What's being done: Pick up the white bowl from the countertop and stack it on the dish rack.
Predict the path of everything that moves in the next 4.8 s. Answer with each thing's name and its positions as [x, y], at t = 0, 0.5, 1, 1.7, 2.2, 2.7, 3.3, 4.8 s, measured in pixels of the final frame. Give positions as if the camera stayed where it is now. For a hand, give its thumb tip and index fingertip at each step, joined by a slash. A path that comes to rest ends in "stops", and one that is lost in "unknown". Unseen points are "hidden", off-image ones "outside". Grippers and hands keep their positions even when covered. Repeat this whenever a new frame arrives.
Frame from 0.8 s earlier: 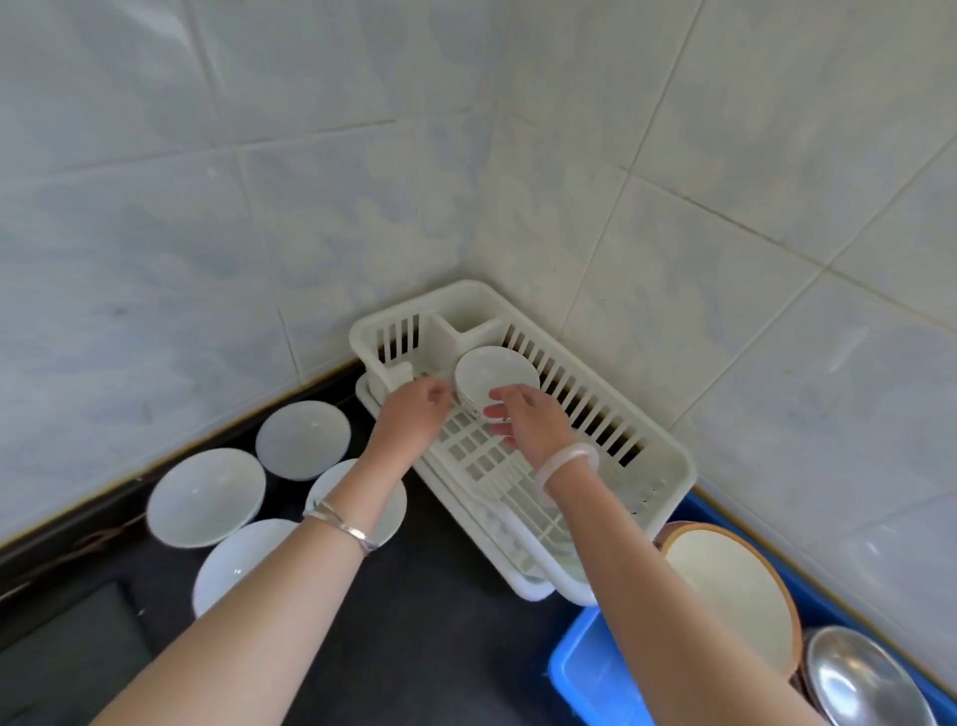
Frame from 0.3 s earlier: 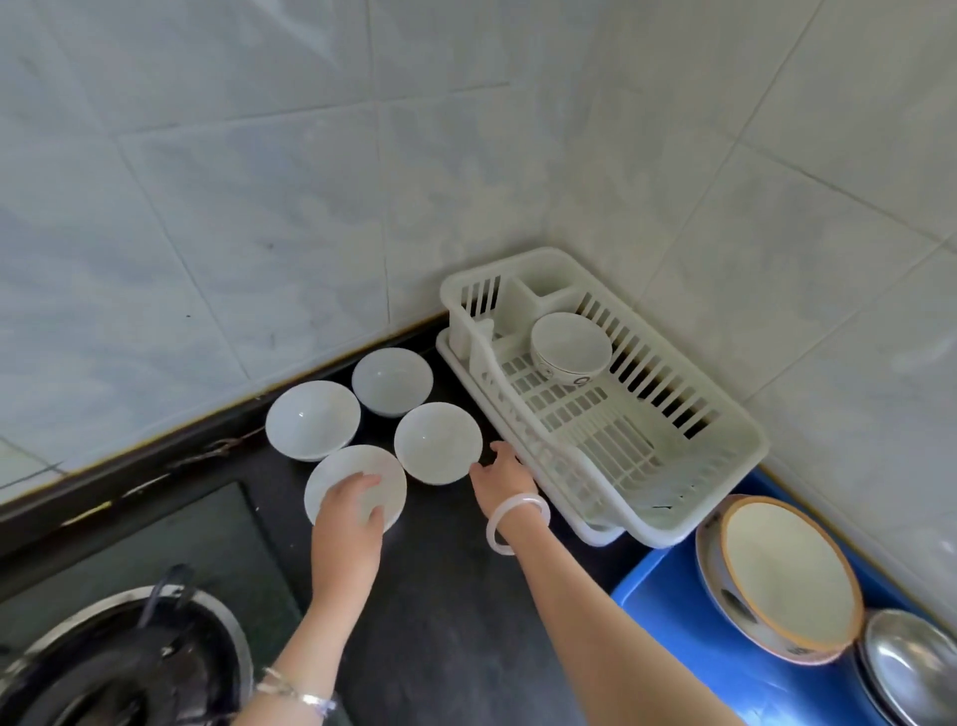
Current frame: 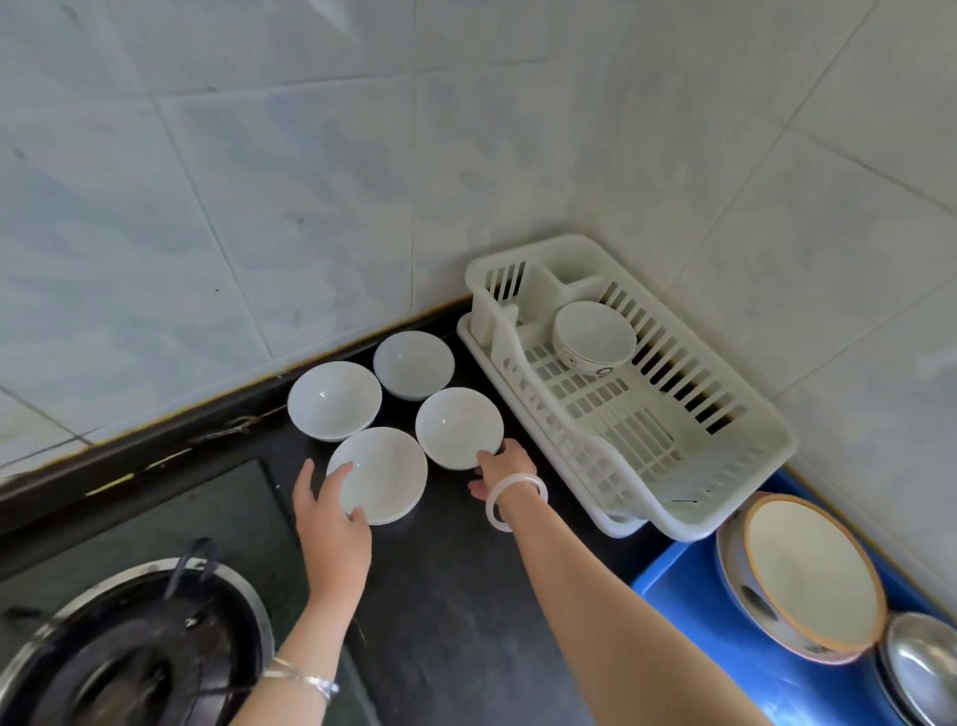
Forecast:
white bowl: [459, 428] [424, 426] [380, 470] [380, 466] [523, 353] [655, 373] [666, 406] [668, 408]
white bowl: [377, 475] [376, 480] [380, 494] [380, 485] [524, 378] [650, 393] [660, 424] [668, 427]
left hand: [356, 510]/[349, 464] [345, 503]/[331, 462] [342, 483]/[335, 468] [349, 487]/[336, 450] [486, 370]/[475, 330] [624, 377]/[624, 355] [632, 413]/[635, 395] [374, 417]/[372, 401]
right hand: [480, 459]/[485, 449] [462, 444]/[458, 434] [423, 467]/[420, 475] [421, 452]/[417, 444] [585, 345]/[572, 350] [700, 375]/[683, 393] [705, 375]/[695, 406] [460, 405]/[452, 411]

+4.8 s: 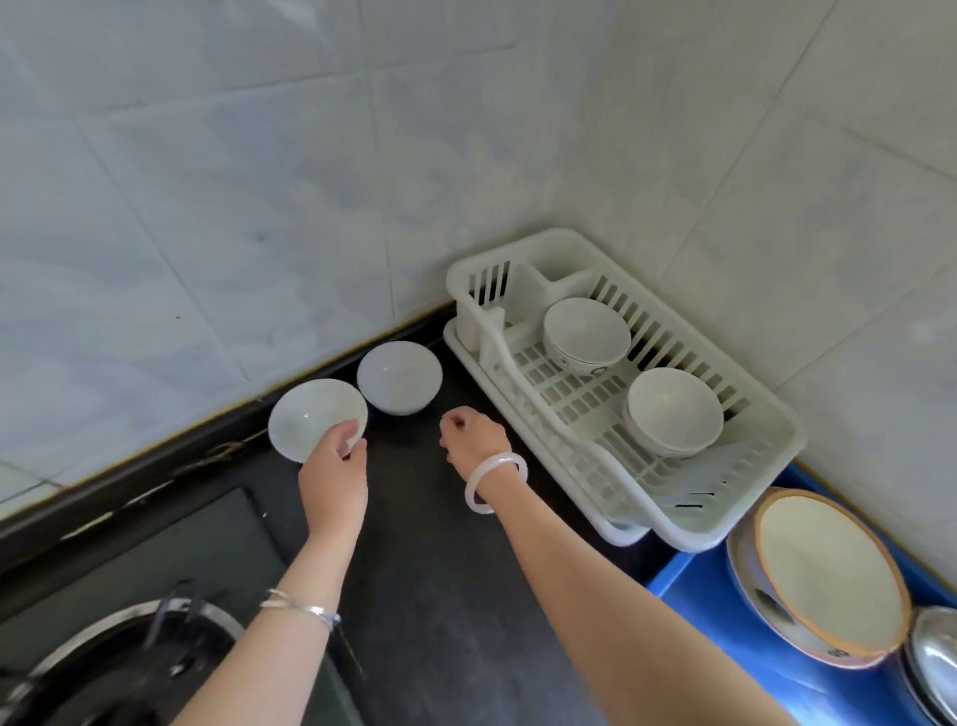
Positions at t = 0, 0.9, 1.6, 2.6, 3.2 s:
white bowl: [317, 419] [315, 435] [326, 438] [588, 361] [578, 413]
grayish white bowl: [399, 376] [346, 380] [321, 414] [592, 339] [582, 396]
left hand: [355, 438]/[353, 421] [283, 434]/[282, 413] [281, 427]/[276, 422] [547, 324]/[552, 318] [555, 368]/[555, 379]
right hand: [445, 419]/[438, 425] [389, 389]/[381, 392] [359, 412]/[366, 404] [628, 372]/[621, 360] [601, 429]/[606, 428]

